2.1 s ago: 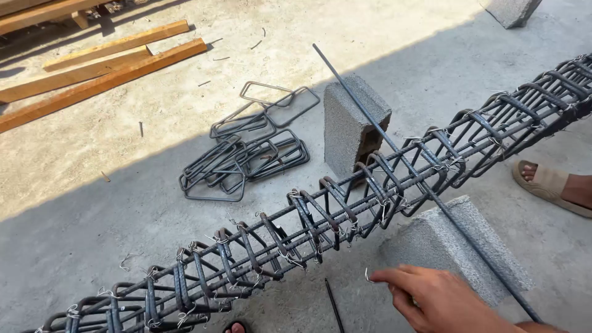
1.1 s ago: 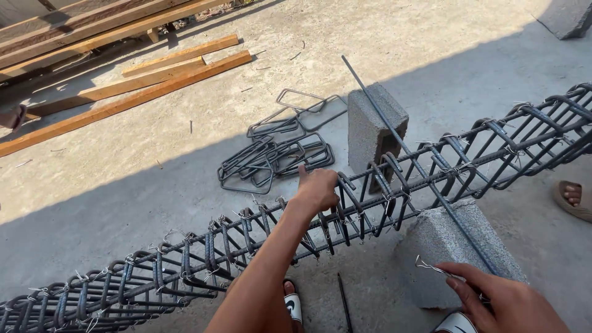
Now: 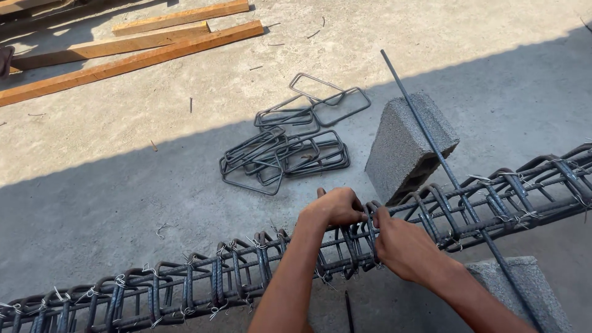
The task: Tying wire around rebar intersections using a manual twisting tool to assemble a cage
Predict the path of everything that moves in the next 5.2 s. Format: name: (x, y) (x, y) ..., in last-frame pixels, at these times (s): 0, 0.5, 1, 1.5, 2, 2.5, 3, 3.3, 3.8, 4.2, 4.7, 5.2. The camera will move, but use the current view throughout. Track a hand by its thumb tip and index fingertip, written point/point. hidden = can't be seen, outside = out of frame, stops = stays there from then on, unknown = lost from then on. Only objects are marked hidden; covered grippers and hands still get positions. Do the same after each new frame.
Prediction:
short silver tie wire: (368, 217) (379, 229) (382, 235) (379, 227) (383, 229) (382, 223) (370, 222) (349, 219) stops
left hand: (360, 217)/(357, 219) (356, 214)/(350, 221) (363, 217)/(358, 222) (358, 213)/(353, 221) (353, 212)/(346, 217) (345, 206)/(347, 209) (346, 207)/(346, 210) (348, 209)/(347, 209) (344, 206)/(346, 208) (344, 203)/(345, 202) (351, 204)/(349, 198) (346, 207)/(346, 216)
right hand: (383, 238)/(382, 224) (383, 236)/(378, 222) (389, 248)/(380, 227) (394, 247)/(381, 226) (392, 232)/(387, 226) (386, 232)/(384, 228) (379, 234)/(380, 231) (377, 230)/(386, 229) (378, 229)/(383, 232) (377, 231)/(383, 233) (377, 232)/(381, 230) (381, 226)/(383, 223)

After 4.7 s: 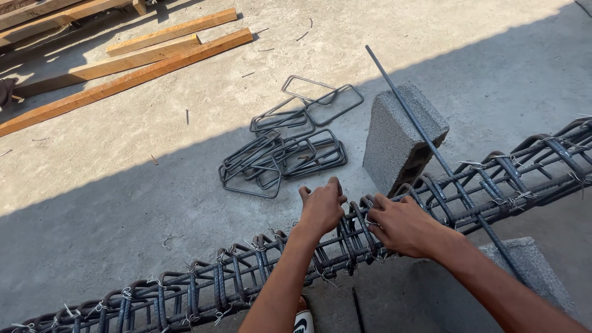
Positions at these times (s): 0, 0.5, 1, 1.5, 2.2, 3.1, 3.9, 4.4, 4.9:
short silver tie wire: (339, 216) (341, 218) (347, 218) (354, 217) (365, 216) (359, 208) (351, 203) stops
left hand: (342, 200)/(339, 194) (338, 204)/(339, 212) (337, 205)/(336, 214) (346, 212)/(342, 219) (370, 226)/(352, 204) (360, 214)/(354, 212) (361, 215)/(358, 208) (367, 208)/(344, 206) (362, 206)/(348, 209)
right hand: (368, 225)/(373, 223) (371, 219)/(373, 216) (373, 215)/(376, 207) (379, 216)/(376, 205) (378, 215)/(377, 218) (378, 204)/(366, 206) (353, 196)/(360, 202) stops

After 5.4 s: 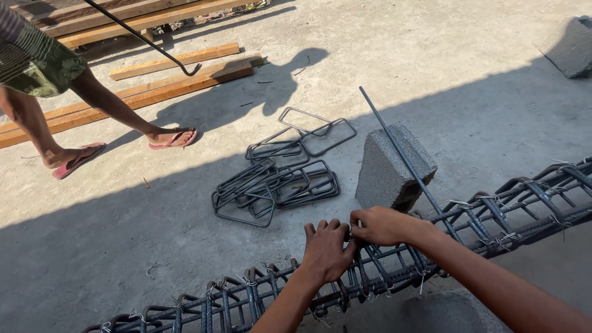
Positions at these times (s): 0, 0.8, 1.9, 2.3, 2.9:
left hand: (359, 238)/(346, 242) (355, 236)/(346, 242) (347, 230)/(343, 247) (349, 230)/(344, 249) (351, 237)/(354, 239)
right hand: (355, 228)/(359, 227) (363, 242)/(366, 236) (355, 242)/(355, 241) (356, 244)/(355, 241) (361, 239)/(365, 242)

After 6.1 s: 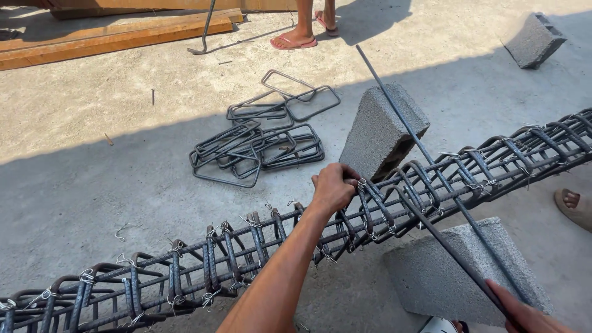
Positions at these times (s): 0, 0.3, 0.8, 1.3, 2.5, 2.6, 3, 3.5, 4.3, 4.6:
short silver tie wire: (361, 183) (361, 182) (361, 182) (362, 185) (361, 190) (360, 188) (351, 191) (341, 194) (360, 189) (365, 191)
hooked metal wire twisting tool: (453, 253) (429, 222) (428, 225) (387, 234) (349, 234) (350, 224) (288, 198) (322, 180) (391, 143) (411, 150)
left hand: (354, 182)/(360, 182) (354, 182)/(358, 182) (355, 182)/(361, 182) (347, 184)/(361, 185) (357, 189)/(361, 207) (356, 188)/(361, 205) (347, 190)/(344, 201) (330, 184)/(339, 183) (355, 186)/(353, 177) (372, 182)/(361, 180)
right hand: (506, 306)/(475, 269) (473, 294)/(445, 224) (463, 274)/(431, 240) (375, 269)/(379, 268) (359, 300)/(324, 303) (350, 298)/(328, 294) (296, 211)/(283, 188) (267, 176)/(279, 163) (373, 98)/(394, 81) (401, 113)/(418, 103)

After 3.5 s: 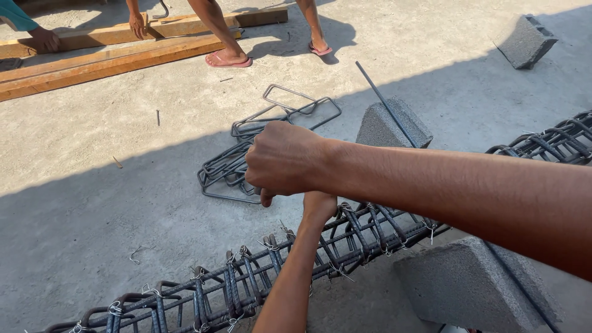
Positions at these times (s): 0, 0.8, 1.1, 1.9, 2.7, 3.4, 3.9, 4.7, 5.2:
short silver tie wire: (343, 207) (364, 203) (369, 205) (361, 201) (346, 205) (366, 202) (360, 203) (351, 204) (342, 203)
hooked metal wire twisting tool: (329, 195) (372, 165) (391, 170) (400, 205) (467, 306) (464, 305) (439, 300) (399, 285) (397, 316)
left hand: (332, 197)/(340, 196) (357, 200)/(355, 191) (374, 197)/(363, 194) (366, 201)/(364, 196) (338, 195)/(343, 196) (360, 199)/(352, 203) (358, 198)/(352, 205) (348, 200)/(354, 205) (337, 188)/(336, 189)
right hand: (269, 198)/(281, 184) (374, 118)/(395, 98) (403, 132)/(419, 120) (409, 169)/(401, 191) (392, 329)/(374, 322) (371, 326)/(365, 327) outside/(357, 330) (372, 320)/(367, 283) unknown

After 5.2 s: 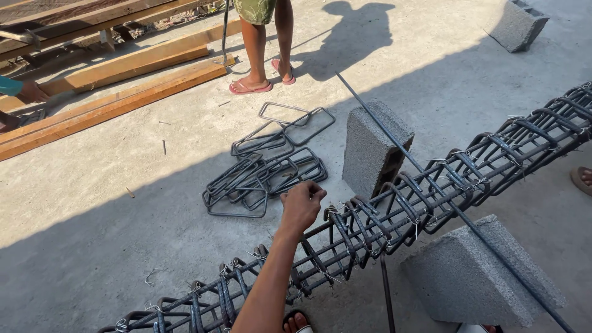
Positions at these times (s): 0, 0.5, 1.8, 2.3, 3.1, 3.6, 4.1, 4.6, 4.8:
hooked metal wire twisting tool: (366, 303) (377, 328) (376, 308) hidden hidden hidden hidden hidden hidden
short silver tie wire: hidden hidden hidden hidden (435, 266) (422, 257) (416, 258) (417, 259) (413, 248)
left hand: (322, 191)/(322, 192) (311, 200)/(310, 205) (358, 214)/(360, 217) (370, 238)/(409, 283) (385, 237)/(416, 248) (419, 239)/(427, 252) (413, 233)/(419, 239) (410, 240)/(415, 249) (406, 226)/(410, 236)

